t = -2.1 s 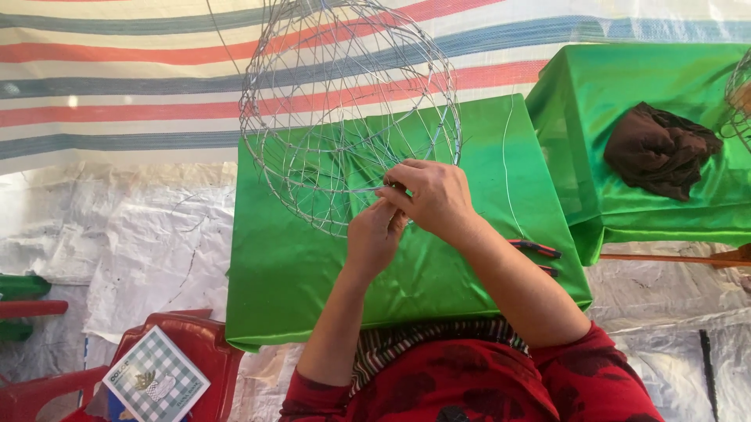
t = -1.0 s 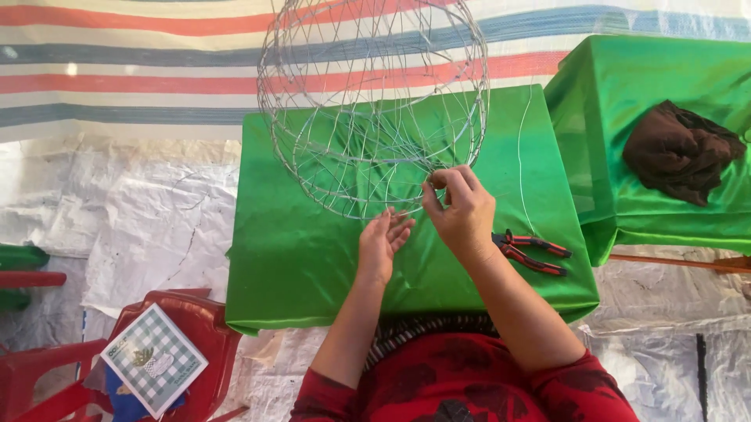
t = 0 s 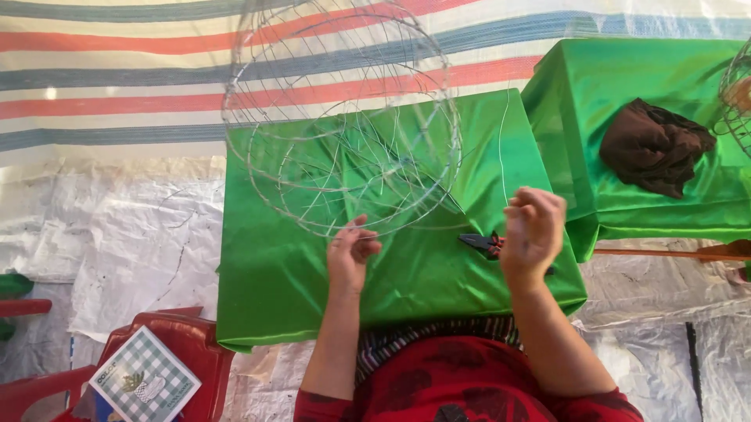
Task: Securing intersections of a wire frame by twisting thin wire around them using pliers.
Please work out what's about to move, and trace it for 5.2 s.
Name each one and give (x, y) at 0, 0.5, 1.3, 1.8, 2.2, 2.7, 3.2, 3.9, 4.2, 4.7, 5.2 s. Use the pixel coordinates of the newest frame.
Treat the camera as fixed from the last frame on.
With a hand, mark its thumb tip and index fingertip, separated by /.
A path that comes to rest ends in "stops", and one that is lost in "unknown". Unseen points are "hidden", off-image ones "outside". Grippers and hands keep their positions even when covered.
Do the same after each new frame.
round silver wire frame: (341, 108) (331, 124) (327, 132) (322, 132) (321, 133) (323, 139) (307, 146) (333, 124) (297, 151) (240, 164) (238, 163)
left hand: (355, 231)/(360, 219) (329, 248)/(340, 232) (334, 243)/(335, 219) (331, 245)/(317, 218) (329, 245)/(314, 220) (307, 262)/(324, 249) (363, 268)/(385, 252) (368, 245)/(399, 237) (340, 268)/(359, 262) (314, 290)/(330, 291) (297, 289)/(306, 293)
right hand: (511, 205)/(520, 191) (438, 185)/(429, 179) (431, 181)/(433, 165) (441, 179)/(411, 171) (436, 182)/(408, 177) (423, 192)/(412, 184) (411, 205)/(413, 194) (406, 203)/(407, 194) (412, 200)/(411, 195) (446, 175)/(424, 161) (430, 182)/(429, 188)

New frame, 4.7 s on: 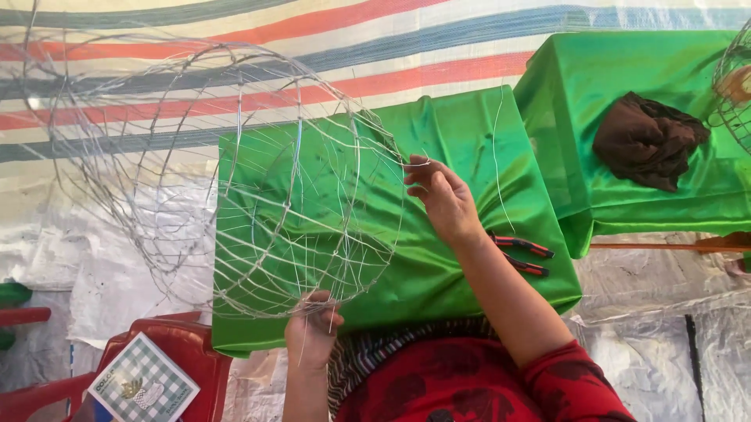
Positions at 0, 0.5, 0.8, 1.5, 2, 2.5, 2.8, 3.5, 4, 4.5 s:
round silver wire frame: (229, 170) (227, 169) (235, 160) (235, 140) (236, 145) (122, 194) (115, 214) (319, 132) (332, 128) (325, 129)
left hand: (309, 293)/(325, 294) (292, 293)/(301, 296) (276, 293)/(293, 297) (279, 263)/(298, 259) (289, 229)/(300, 223) (272, 247)/(278, 236) (254, 279)/(260, 274) (269, 256)/(280, 251) (252, 251)/(243, 245) (413, 252)/(394, 229)
right hand: (436, 175)/(414, 162) (420, 183)/(420, 189) (411, 196)/(409, 186) (409, 230)/(410, 219) (444, 232)/(446, 222) (357, 248)/(340, 239) (336, 303)/(317, 296) (420, 252)/(418, 232) (412, 238)/(406, 217) (414, 233)/(402, 220)

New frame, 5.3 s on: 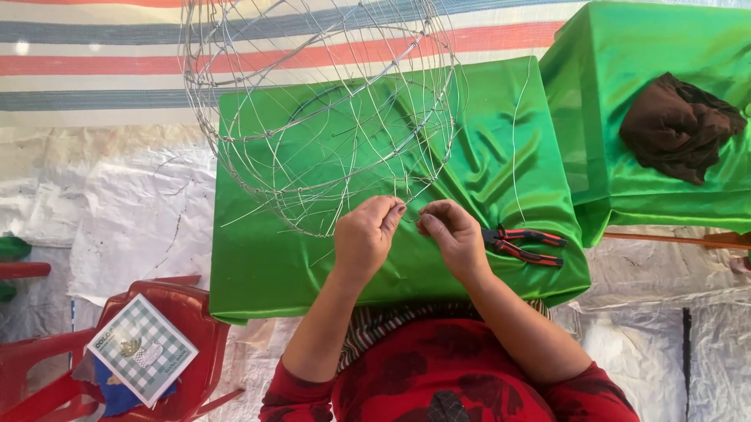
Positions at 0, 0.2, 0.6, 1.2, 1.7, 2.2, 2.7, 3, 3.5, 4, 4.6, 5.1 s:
round silver wire frame: (322, 100) (317, 99) (319, 97) (320, 96) (321, 99) (320, 102) (310, 86) (314, 93) (314, 86) (308, 73) stops
red and black pliers: (516, 243) (516, 243) (516, 243) (516, 243) (516, 243) (516, 243) (510, 240) (505, 244) (502, 239) (424, 207) (415, 212) (419, 212)
left hand: (404, 206)/(400, 207) (401, 205)/(399, 208) (399, 208)/(397, 213) (399, 205)/(397, 212) (398, 210)/(394, 217) (397, 211)/(396, 216) (396, 204)/(394, 212) (393, 204)/(393, 212) (387, 193)/(385, 203) (384, 184)/(379, 191) stops
right hand: (424, 218)/(421, 214) (422, 219)/(419, 219) (419, 220)/(414, 219) (416, 226)/(403, 231) (407, 229)/(401, 240) (404, 228)/(399, 243) (526, 259)/(529, 254) (521, 261)/(524, 251) (488, 253)/(478, 254) (425, 218)/(435, 216) stops

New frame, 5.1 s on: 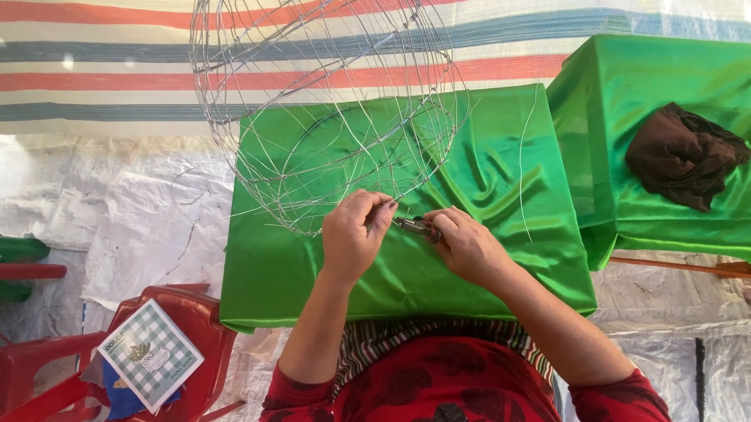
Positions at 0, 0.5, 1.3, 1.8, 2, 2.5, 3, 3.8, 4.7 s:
red and black pliers: (425, 229) (425, 235) (420, 239) (421, 237) (418, 242) (417, 237) (418, 243) (417, 240) (410, 250)
right hand: (427, 236)/(437, 233) (425, 245)/(433, 236) (423, 254)/(420, 232) (425, 254)/(411, 229) (425, 260)/(410, 233) (422, 260)/(411, 233) (419, 264)/(407, 239) (421, 257)/(410, 231) (412, 274)/(395, 239)

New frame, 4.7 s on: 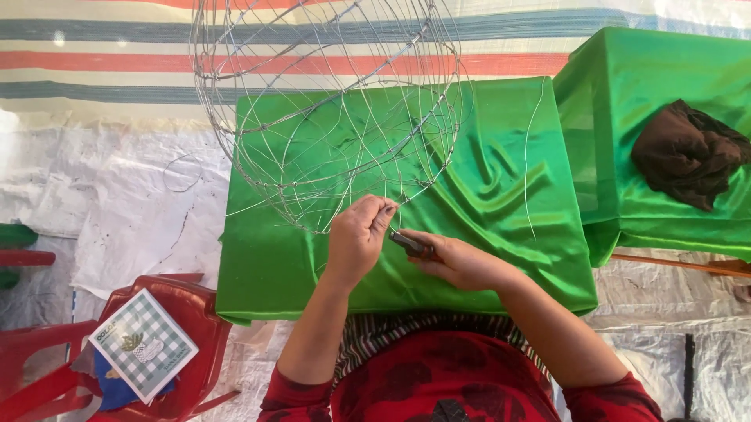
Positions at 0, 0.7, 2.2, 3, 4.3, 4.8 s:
round silver wire frame: (327, 98) (323, 96) (320, 99) (323, 99) (325, 97) (324, 84)
red and black pliers: (415, 245) (416, 239) (417, 247) (419, 248) (438, 242) (416, 210)
left hand: (392, 205)/(393, 212) (389, 201)/(391, 209) (390, 202)/(391, 209) (391, 207)/(394, 214) (387, 196)/(394, 200) (389, 176)/(397, 179)
right hand: (415, 269)/(399, 233) (413, 260)/(397, 223) (414, 266)/(397, 241) (416, 266)/(398, 241) (436, 265)/(436, 214) (418, 226)/(429, 185)

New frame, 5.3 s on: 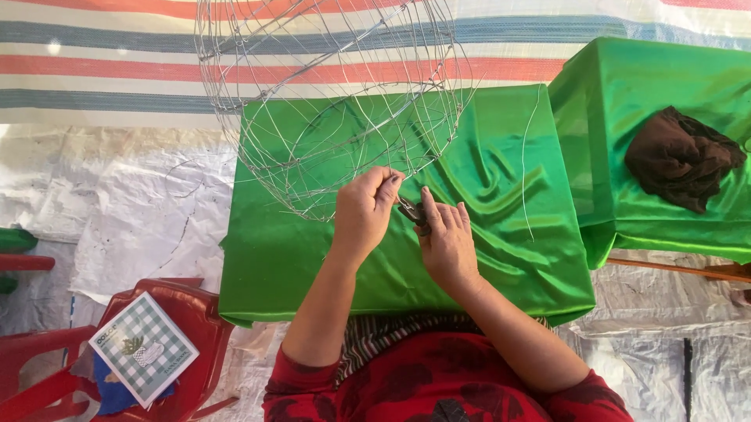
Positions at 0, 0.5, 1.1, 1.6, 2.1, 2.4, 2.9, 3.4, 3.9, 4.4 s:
round silver wire frame: (329, 89) (327, 90) (338, 98) (343, 102) (343, 105) (343, 116) (348, 146) stops
red and black pliers: (415, 215) (417, 223) (421, 248) (430, 261) (426, 260) (426, 260) (430, 271) (439, 279) (440, 273) (450, 280)
left hand: (395, 177)/(402, 180) (394, 178)/(394, 184) (398, 190)/(394, 201) (402, 201)/(397, 212) (395, 208)/(393, 218) (398, 212)/(402, 213) (400, 277)/(398, 265) (407, 270)/(408, 275) (408, 270)/(399, 290) (420, 273)/(422, 288)
right hand: (416, 230)/(427, 190) (410, 236)/(418, 199) (413, 261)/(412, 234) (426, 282)/(426, 271) (428, 282)/(419, 241) (423, 276)/(417, 245) (425, 287)/(422, 269) (435, 304)/(431, 276) (441, 292)/(439, 261) (465, 299)/(462, 263)

